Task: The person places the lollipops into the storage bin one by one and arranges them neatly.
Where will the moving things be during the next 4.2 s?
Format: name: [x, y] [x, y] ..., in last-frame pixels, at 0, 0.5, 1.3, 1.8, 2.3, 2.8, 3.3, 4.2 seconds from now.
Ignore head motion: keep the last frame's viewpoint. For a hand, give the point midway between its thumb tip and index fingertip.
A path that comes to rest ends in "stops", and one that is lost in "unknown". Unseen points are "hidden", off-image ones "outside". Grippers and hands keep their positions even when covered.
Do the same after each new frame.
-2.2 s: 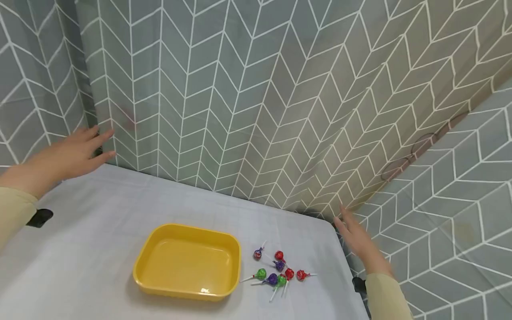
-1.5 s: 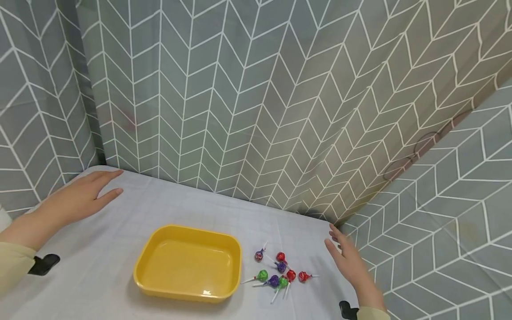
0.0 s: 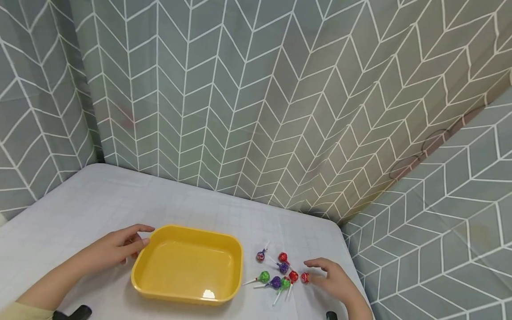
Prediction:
red lollipop: [306, 277] [305, 278] [301, 258] [288, 255] [268, 248] [241, 243] [217, 240] [185, 239]
right hand: [305, 274] [300, 286] [297, 260] [284, 257] [263, 250] [237, 246] [211, 243] [179, 243]

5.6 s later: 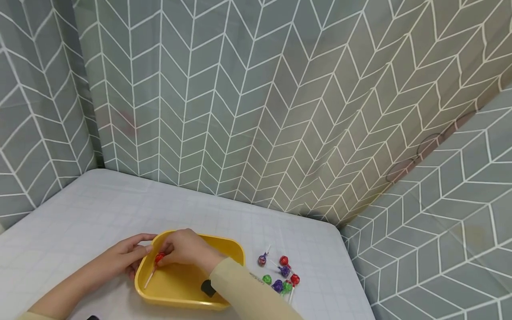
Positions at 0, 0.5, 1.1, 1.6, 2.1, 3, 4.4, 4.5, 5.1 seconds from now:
right hand: [153, 264] [151, 265] [155, 259] [174, 241] [217, 225] [275, 236] [285, 255] [283, 257] [280, 262]

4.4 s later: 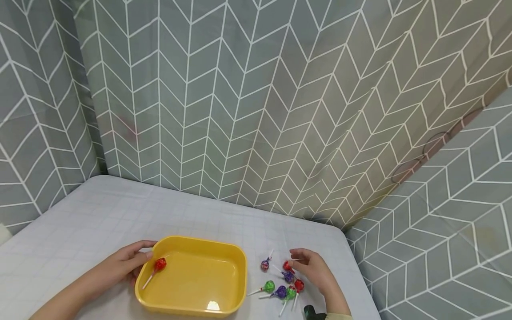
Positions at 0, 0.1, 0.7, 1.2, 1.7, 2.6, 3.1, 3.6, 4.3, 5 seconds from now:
red lollipop: [287, 266] [287, 266] [286, 266] [290, 258] [291, 250] [280, 252] [271, 249] [250, 247] [224, 245] [200, 244]
right hand: [288, 260] [287, 262] [283, 267] [286, 259] [288, 249] [277, 252] [266, 248] [246, 247] [219, 247] [195, 249]

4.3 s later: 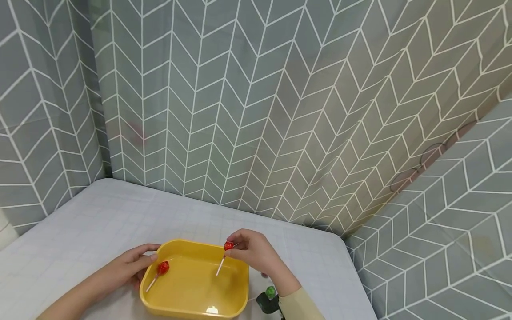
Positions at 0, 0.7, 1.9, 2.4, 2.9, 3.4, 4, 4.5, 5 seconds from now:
red lollipop: [228, 248] [205, 247] [182, 257] [175, 262] stops
right hand: [223, 251] [199, 252] [178, 260] [170, 264] [167, 266] [166, 264] [169, 263] [169, 263] [183, 253]

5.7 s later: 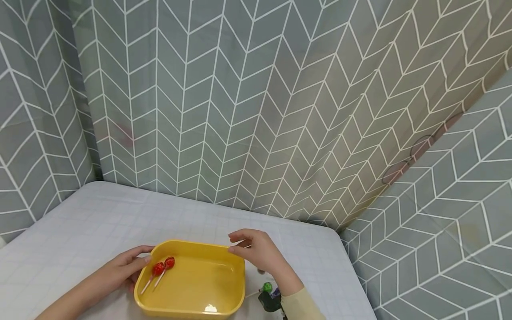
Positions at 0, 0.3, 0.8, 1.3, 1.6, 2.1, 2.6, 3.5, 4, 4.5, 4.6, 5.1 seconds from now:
red lollipop: [296, 287] [296, 287] [296, 287] [296, 287] [296, 287] [296, 287] [296, 287] [295, 284] [304, 278] [302, 267] [301, 265] [292, 262]
right hand: [225, 246] [244, 246] [270, 256] [286, 256] [293, 258] [295, 269] [291, 281] [292, 289] [302, 279] [300, 267] [298, 265] [290, 263]

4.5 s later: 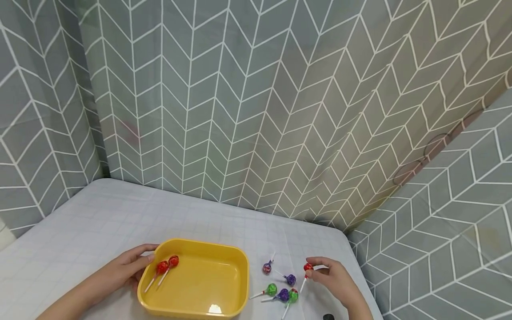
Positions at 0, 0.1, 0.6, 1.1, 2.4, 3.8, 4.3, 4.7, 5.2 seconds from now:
red lollipop: [308, 269] [307, 267] [298, 264] [283, 254] [228, 241] [178, 266] [175, 271] stops
right hand: [305, 269] [304, 267] [295, 265] [280, 254] [225, 244] [176, 270] [172, 275] stops

